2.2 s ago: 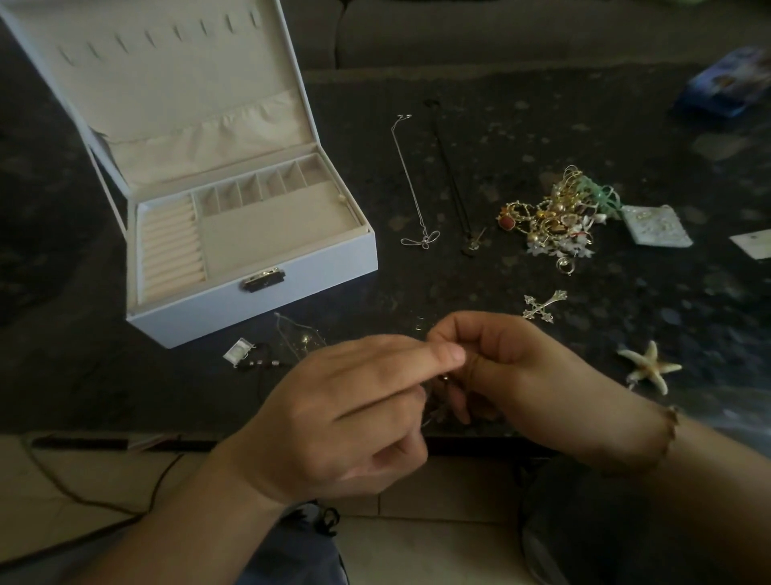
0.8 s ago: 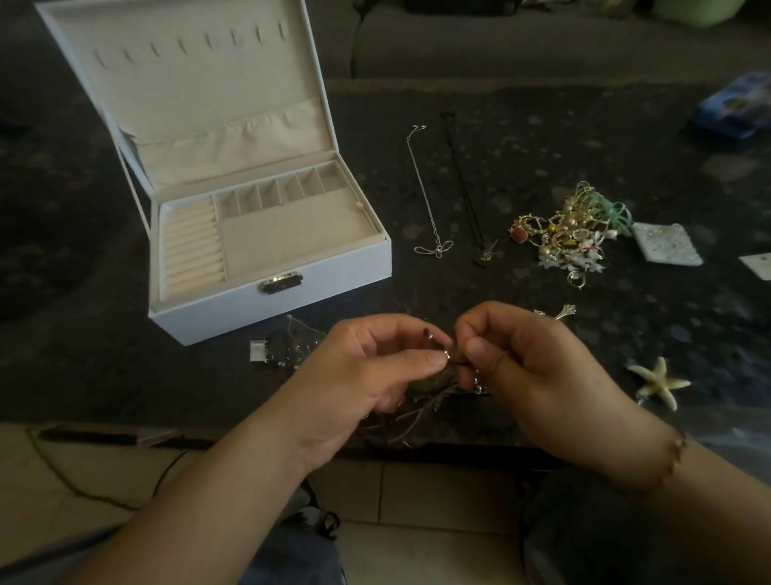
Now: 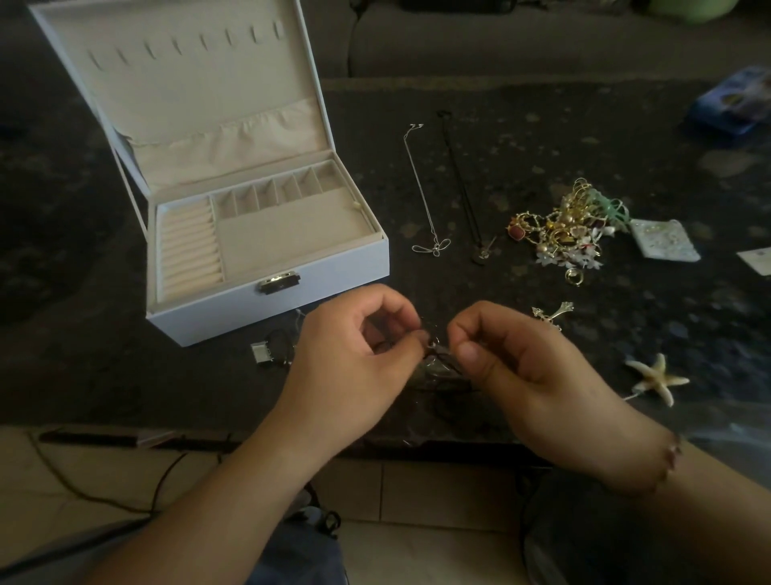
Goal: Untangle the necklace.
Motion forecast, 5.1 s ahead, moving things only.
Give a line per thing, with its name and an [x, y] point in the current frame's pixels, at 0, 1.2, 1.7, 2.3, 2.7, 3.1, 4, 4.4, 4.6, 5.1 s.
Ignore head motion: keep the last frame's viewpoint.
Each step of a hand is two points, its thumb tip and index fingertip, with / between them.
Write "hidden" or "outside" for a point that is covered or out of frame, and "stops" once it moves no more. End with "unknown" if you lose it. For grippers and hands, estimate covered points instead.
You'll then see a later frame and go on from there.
tangled bunch of necklaces with starfish, cross and flower pendants: [436, 359] [416, 356] [436, 359] [400, 354] [406, 352] [384, 349] [408, 330] [423, 314] [454, 296] [466, 321]
left hand: [424, 335]/[425, 328] [394, 319]/[390, 295] [425, 401]/[448, 324] [377, 315]/[375, 321] [292, 384]/[353, 349] [319, 356]/[358, 322] [361, 326]/[365, 335] [355, 297]/[352, 336] [383, 262]/[376, 288] [438, 278]/[460, 296]
right hand: [449, 346]/[449, 364] [463, 332]/[469, 344] [499, 305]/[493, 349] [467, 372]/[432, 359] [515, 316]/[469, 313] [379, 359]/[391, 330] [480, 271]/[468, 296] [576, 239]/[576, 252] [638, 212]/[629, 235] [473, 243]/[457, 258]

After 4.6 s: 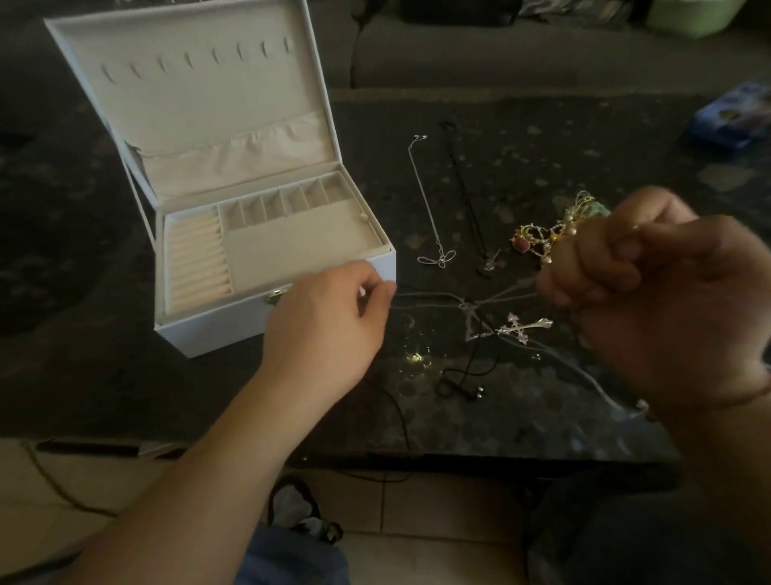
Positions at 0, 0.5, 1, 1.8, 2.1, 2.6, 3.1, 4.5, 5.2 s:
tangled bunch of necklaces with starfish, cross and flower pendants: [465, 311] [478, 337] [471, 340] [498, 338] [509, 320] hidden hidden [555, 359] [541, 353]
left hand: [393, 275]/[385, 301] [449, 293]/[471, 311] [375, 344]/[390, 348] [469, 347]/[486, 314] [466, 323]/[479, 321] unknown
right hand: [650, 233]/[641, 256] [487, 260]/[469, 275] [517, 344]/[511, 323] [579, 303]/[563, 316] [650, 246]/[620, 278] unknown

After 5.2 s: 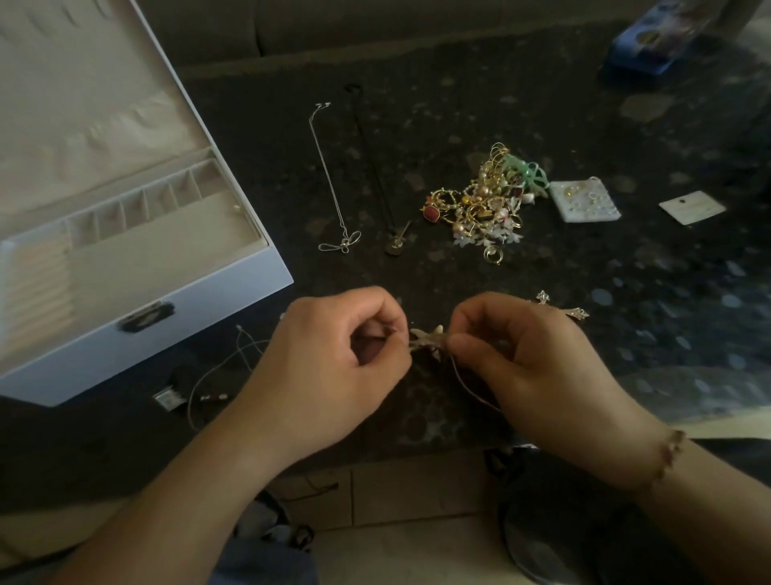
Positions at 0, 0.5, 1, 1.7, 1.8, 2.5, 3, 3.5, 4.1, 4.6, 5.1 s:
tangled bunch of necklaces with starfish, cross and flower pendants: [430, 341] [438, 354] [429, 356] [395, 380] [391, 382] [395, 384] [404, 402] [407, 400] [421, 327] [420, 333] [452, 354]
left hand: [413, 336]/[418, 343] [441, 364]/[448, 355] [421, 343]/[431, 359] [364, 383]/[371, 387] [356, 387]/[360, 391] [379, 384]/[376, 378] [402, 419]/[397, 395] [455, 356]/[448, 309] [341, 246]/[331, 220] [320, 264]/[305, 231] [294, 245]/[276, 210]
right hand: [445, 337]/[444, 347] [451, 344]/[440, 346] [445, 354]/[445, 366] [465, 365]/[456, 346] [465, 365]/[454, 350] [465, 368]/[459, 347] [482, 460]/[480, 456] [483, 456]/[483, 453] [552, 356]/[543, 353] [550, 338]/[571, 321] [580, 333]/[584, 277]

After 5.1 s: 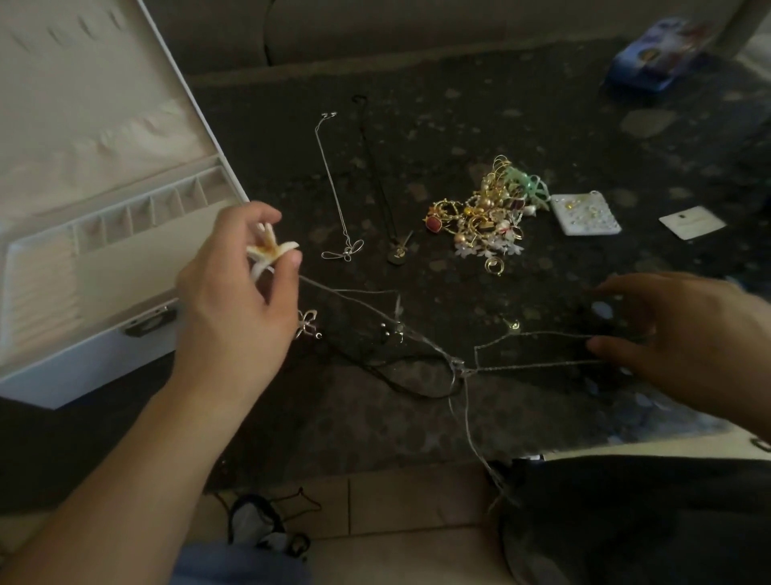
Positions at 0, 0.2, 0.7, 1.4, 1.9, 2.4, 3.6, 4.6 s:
tangled bunch of necklaces with starfish, cross and flower pendants: [452, 364] [451, 367] [452, 376] [440, 381] [454, 347] [461, 349] [466, 367] [460, 356]
left hand: [298, 254]/[281, 219] [298, 290]/[309, 260] [429, 377]/[450, 344] [432, 365]/[428, 367] [435, 326]/[444, 329] [439, 330]/[446, 333] [459, 347]/[471, 371] [456, 337]/[469, 343]
right hand: [580, 346]/[585, 290] [583, 332]/[579, 300] [578, 326]/[570, 289] [451, 386]/[441, 383] [472, 332]/[443, 303] [469, 338]/[458, 300] [501, 307]/[470, 294] [469, 347]/[457, 331]

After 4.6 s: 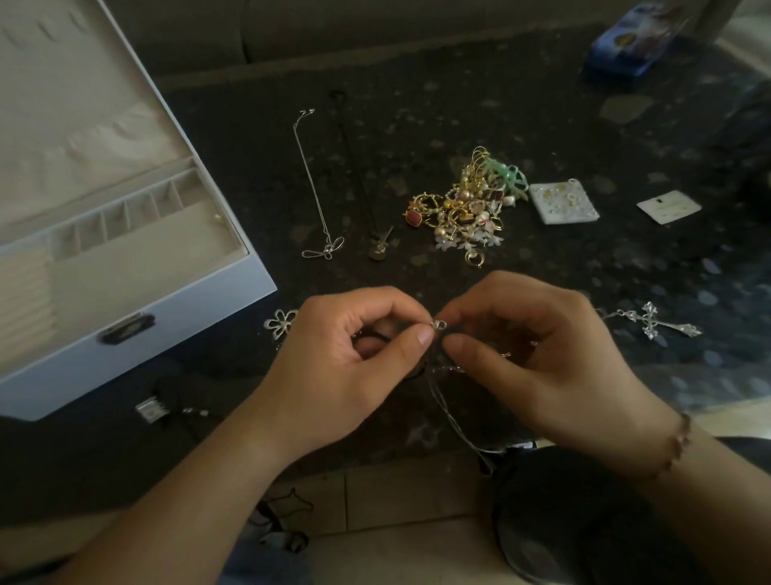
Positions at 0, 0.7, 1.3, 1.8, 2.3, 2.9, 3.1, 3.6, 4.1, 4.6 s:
left hand: [431, 330]/[444, 336] [427, 315]/[434, 363] [429, 326]/[431, 365] [427, 325]/[425, 355] [421, 320]/[423, 331] [421, 318]/[426, 322] [418, 318]/[426, 316] [417, 317]/[427, 321] [423, 311]/[433, 323] [423, 319]/[433, 328]
right hand: [444, 340]/[432, 324] [446, 330]/[438, 326] [436, 335]/[430, 329] [436, 355]/[429, 296] [441, 351]/[429, 321] [449, 329]/[438, 325] [456, 334]/[450, 333] [453, 334]/[447, 326] [452, 331]/[447, 328] [434, 364]/[444, 329]

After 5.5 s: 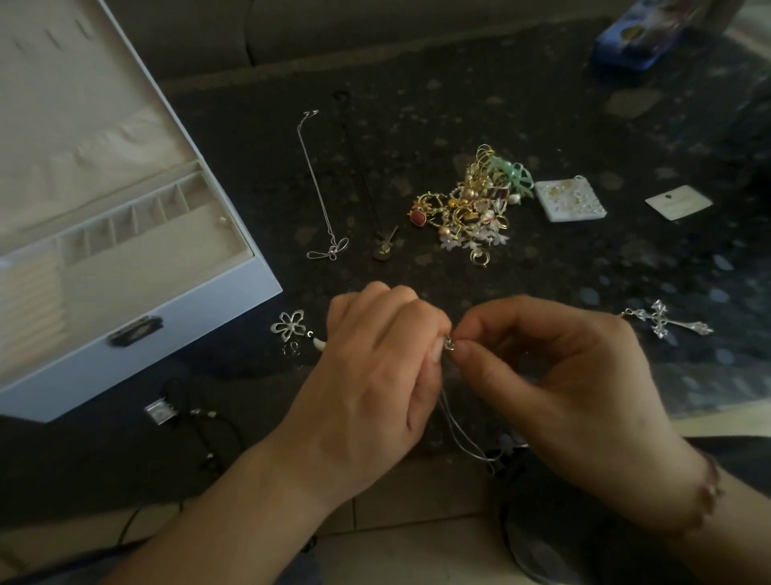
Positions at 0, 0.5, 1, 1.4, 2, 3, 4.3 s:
tangled bunch of necklaces with starfish, cross and flower pendants: [448, 346] [443, 341] [441, 342] [455, 338] [450, 345] [439, 350] [425, 358]
left hand: [430, 323]/[440, 332] [426, 322]/[434, 327] [430, 315]/[438, 361] [448, 336]/[459, 334] [463, 354]/[465, 391] [435, 340]/[450, 382] [422, 350]/[420, 364]
right hand: [448, 348]/[447, 348] [454, 339]/[450, 346] [462, 333]/[455, 348] [478, 320]/[456, 334] [455, 342]/[450, 345] [452, 334]/[448, 334] [417, 380]/[413, 322]

